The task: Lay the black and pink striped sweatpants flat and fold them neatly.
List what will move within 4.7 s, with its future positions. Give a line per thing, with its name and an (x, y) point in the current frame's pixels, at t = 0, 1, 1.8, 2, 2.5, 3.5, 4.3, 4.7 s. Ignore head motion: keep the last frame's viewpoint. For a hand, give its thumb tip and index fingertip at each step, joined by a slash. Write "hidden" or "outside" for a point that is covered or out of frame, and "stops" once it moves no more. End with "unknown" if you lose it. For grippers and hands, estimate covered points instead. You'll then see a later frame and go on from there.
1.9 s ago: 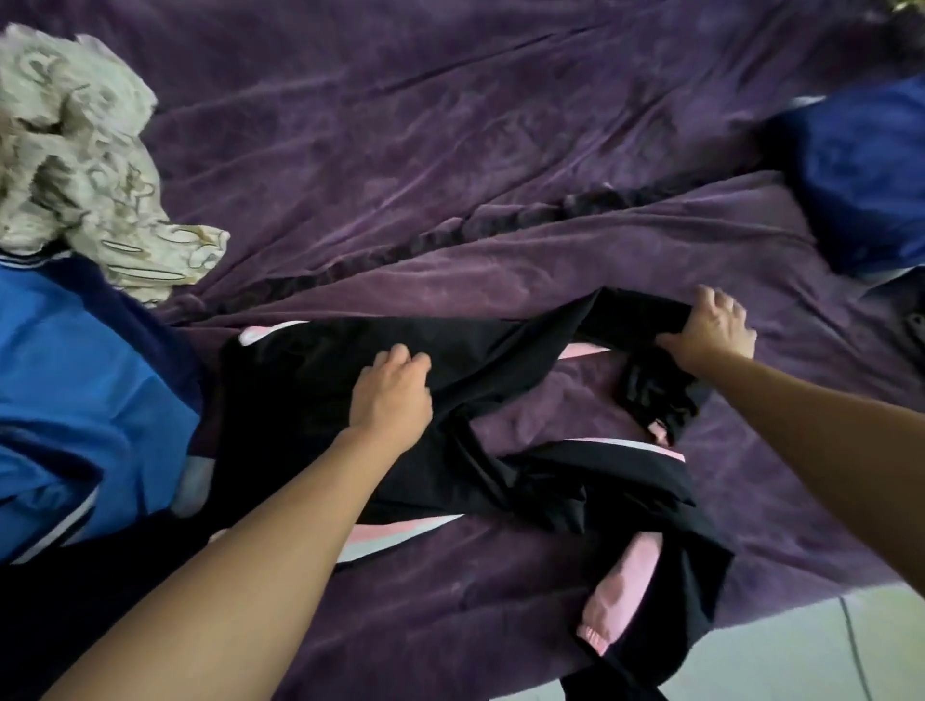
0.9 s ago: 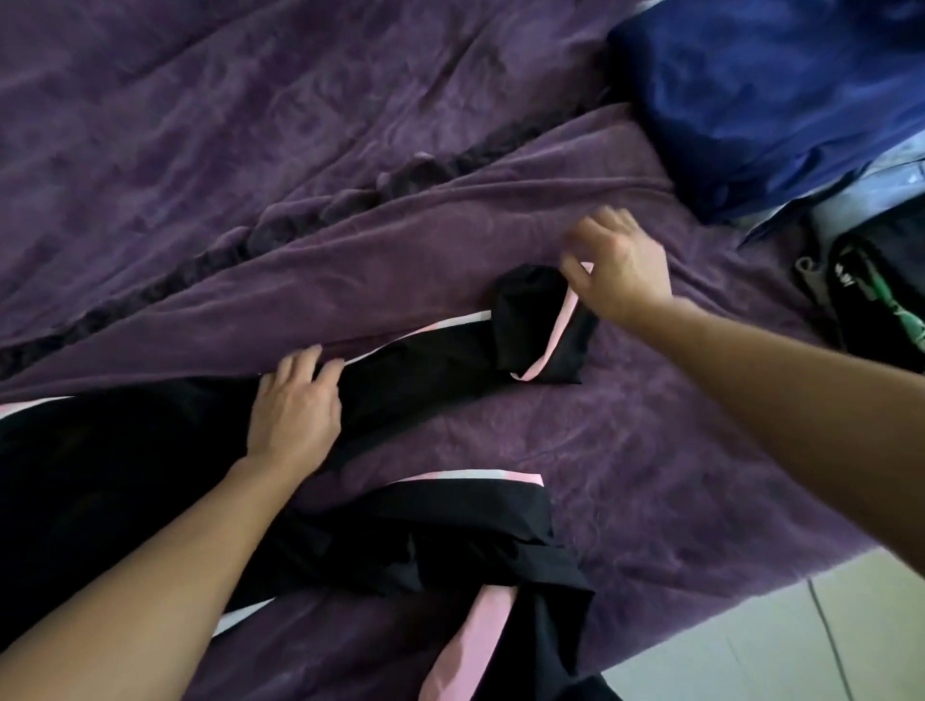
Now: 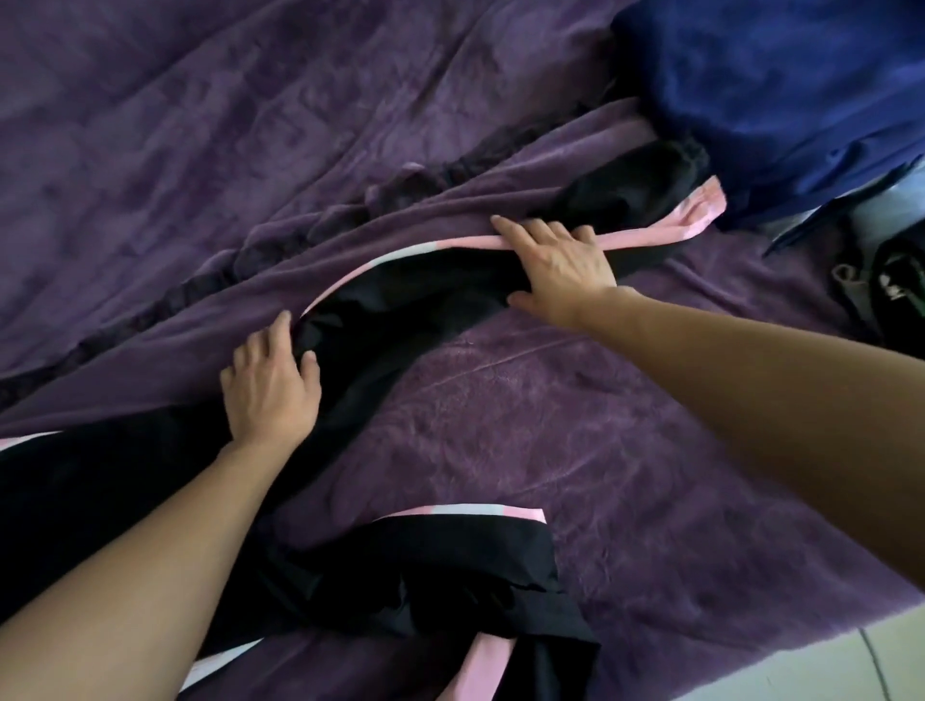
black and pink striped sweatpants: (275, 463) (180, 441) (216, 416) (246, 398) (284, 374) (251, 450) (296, 424) (329, 403)
left hand: (305, 358)/(280, 320) outside (336, 414)/(339, 381) (401, 358)/(396, 321) (405, 342)/(404, 335) (290, 650)/(264, 583) (389, 529)/(384, 469) (396, 474)/(399, 460)
right hand: (517, 292)/(506, 225) (139, 290)/(130, 265) (621, 287)/(634, 224) (655, 166)/(655, 187) (609, 239)/(586, 187) (579, 422)/(591, 366) (770, 321)/(780, 303) (647, 271)/(668, 260)

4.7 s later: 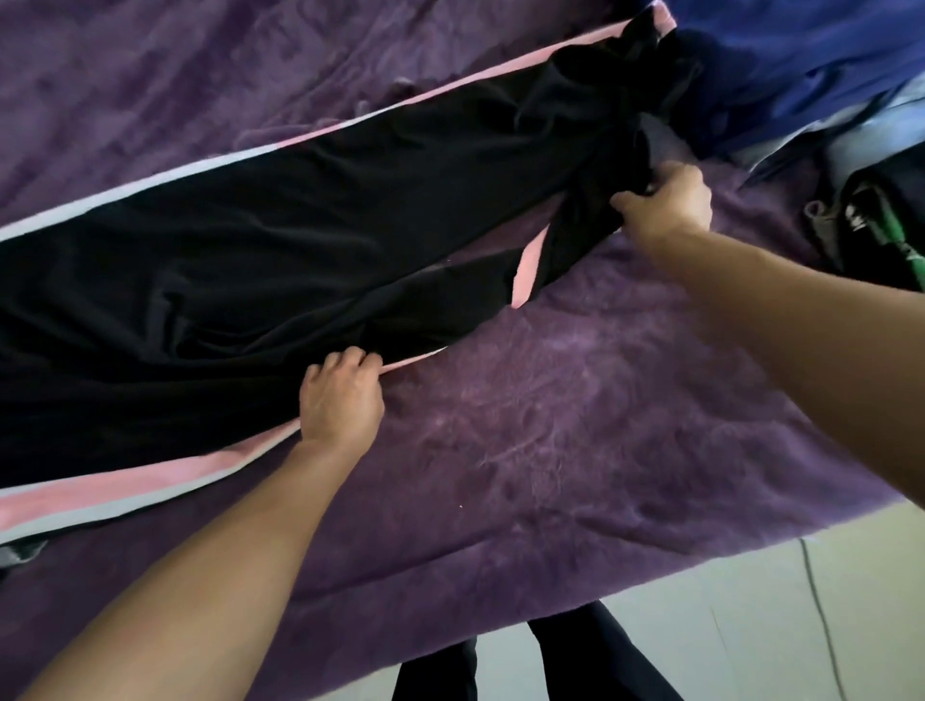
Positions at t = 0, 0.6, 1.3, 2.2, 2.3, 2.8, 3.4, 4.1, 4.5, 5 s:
black and pink striped sweatpants: (303, 296) (311, 272) (290, 283) (345, 286) (342, 284) (308, 289) (198, 361) (91, 412) (157, 333) (209, 297)
left hand: (365, 376)/(370, 366) (400, 363)/(384, 315) (431, 403)/(439, 363) (508, 382)/(514, 342) (506, 394)/(513, 353) (229, 492)/(227, 444) outside outside outside (274, 344)/(286, 328)
right hand: (621, 190)/(644, 184) (649, 216)/(694, 178) (638, 225)/(617, 210) (811, 310)/(786, 285) (770, 323)/(750, 291) (376, 432)/(356, 400) (219, 536)/(208, 493) (156, 354)/(198, 354) (138, 247)/(161, 212) (550, 353)/(567, 296)

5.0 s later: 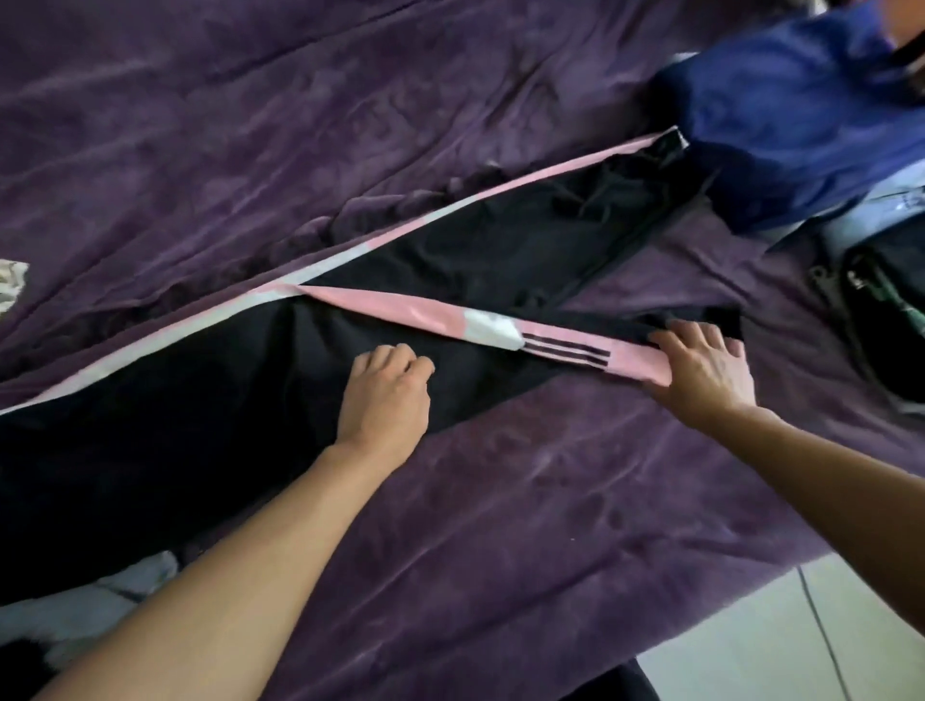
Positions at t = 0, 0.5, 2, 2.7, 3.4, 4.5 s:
black and pink striped sweatpants: (340, 347) (508, 285) (323, 358) (340, 349) (157, 442) (40, 504)
left hand: (416, 389)/(424, 373) (493, 290)/(489, 285) (322, 382)/(310, 351) (371, 328)/(367, 304) (14, 501)/(21, 471) outside
right hand: (647, 390)/(655, 341) (763, 173)/(764, 180) (434, 281)/(440, 260) (500, 203)/(509, 178) (183, 385)/(203, 359) outside

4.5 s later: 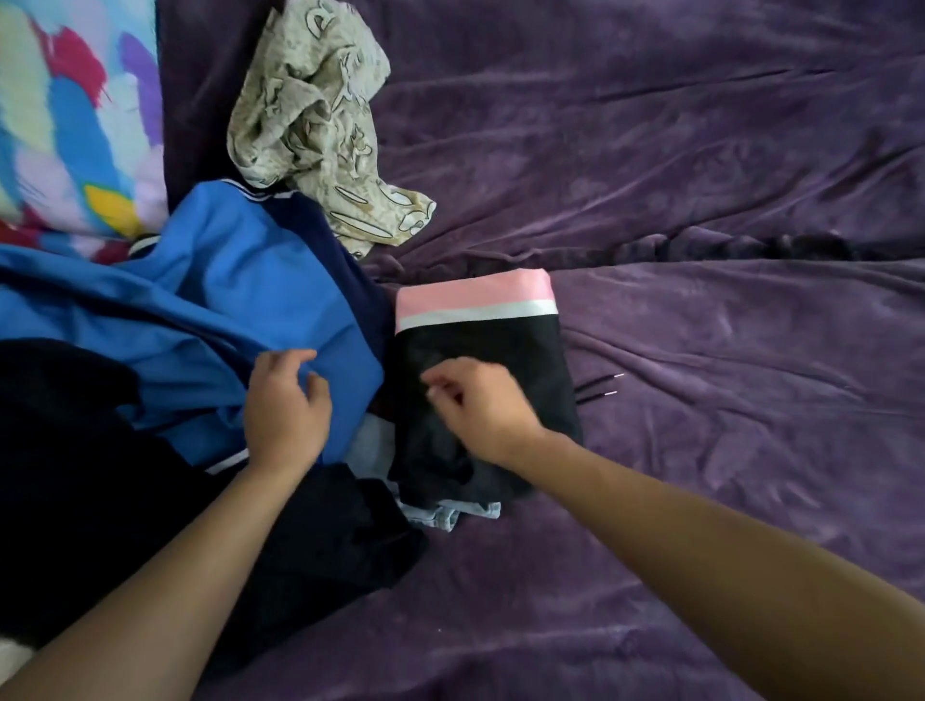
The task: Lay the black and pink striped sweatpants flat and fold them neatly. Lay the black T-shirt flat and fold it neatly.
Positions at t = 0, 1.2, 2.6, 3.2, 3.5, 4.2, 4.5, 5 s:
black and pink striped sweatpants: (480, 387) (516, 436) outside outside outside outside stops
left hand: (309, 375)/(310, 353) (481, 358)/(467, 355) outside outside outside outside outside outside
right hand: (435, 393)/(426, 372) (566, 384)/(579, 347) outside outside outside outside outside outside

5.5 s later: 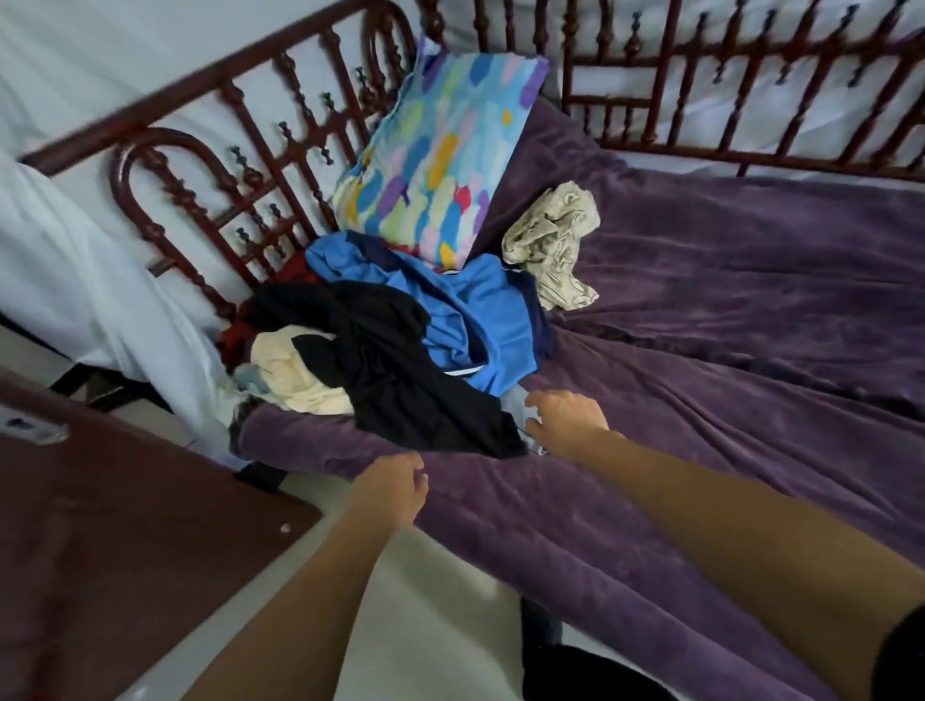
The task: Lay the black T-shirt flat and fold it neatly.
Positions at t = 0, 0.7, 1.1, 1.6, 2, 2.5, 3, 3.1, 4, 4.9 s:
black T-shirt: (390, 369) (393, 382) (422, 404) (575, 399) (677, 412) (741, 427) (900, 410) (892, 434) (686, 543) (838, 530)
left hand: (422, 467)/(420, 458) (311, 322)/(321, 313) (347, 316)/(359, 306) (455, 292)/(459, 291) (562, 290)/(574, 284) (794, 283)/(778, 249) (736, 221)/(758, 218) (739, 244)/(763, 242) (742, 409)/(735, 396) outside
right hand: (529, 416)/(529, 400) (374, 340)/(387, 320) (426, 317)/(436, 318) (600, 328)/(614, 326) (743, 301)/(747, 292) outside outside outside outside outside

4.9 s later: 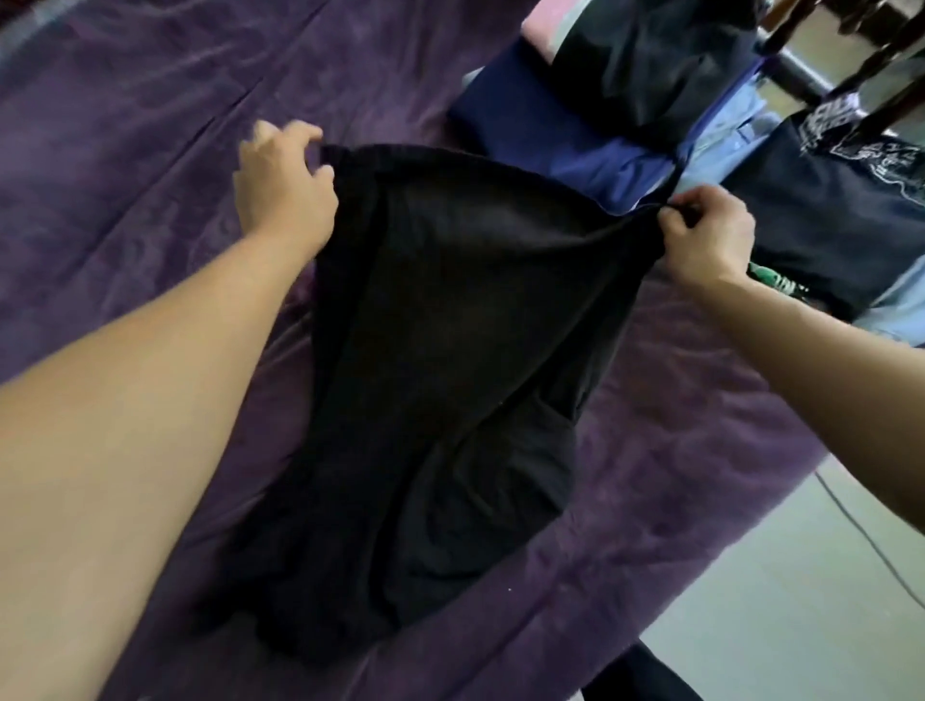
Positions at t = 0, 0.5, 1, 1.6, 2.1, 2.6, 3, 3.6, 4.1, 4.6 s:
black T-shirt: (441, 376) (458, 387) (439, 441) (427, 452) (391, 419) (389, 409) (408, 384) (405, 473) (374, 557) (382, 472)
left hand: (322, 165)/(316, 135) (283, 600)/(276, 577) (279, 594)/(278, 590) (203, 579)/(210, 553) (176, 544)/(187, 524) (354, 491)/(363, 483) (382, 459)/(358, 420) (307, 673)/(306, 674) outside (193, 529)/(177, 546)
right hand: (665, 212)/(673, 202) (451, 576)/(442, 570) (398, 545)/(394, 537) (374, 527)/(378, 486) (437, 552)/(435, 514) (522, 411)/(519, 423) (496, 470)/(512, 415) (544, 605)/(554, 597) (466, 688)/(504, 700) (347, 359)/(338, 336)

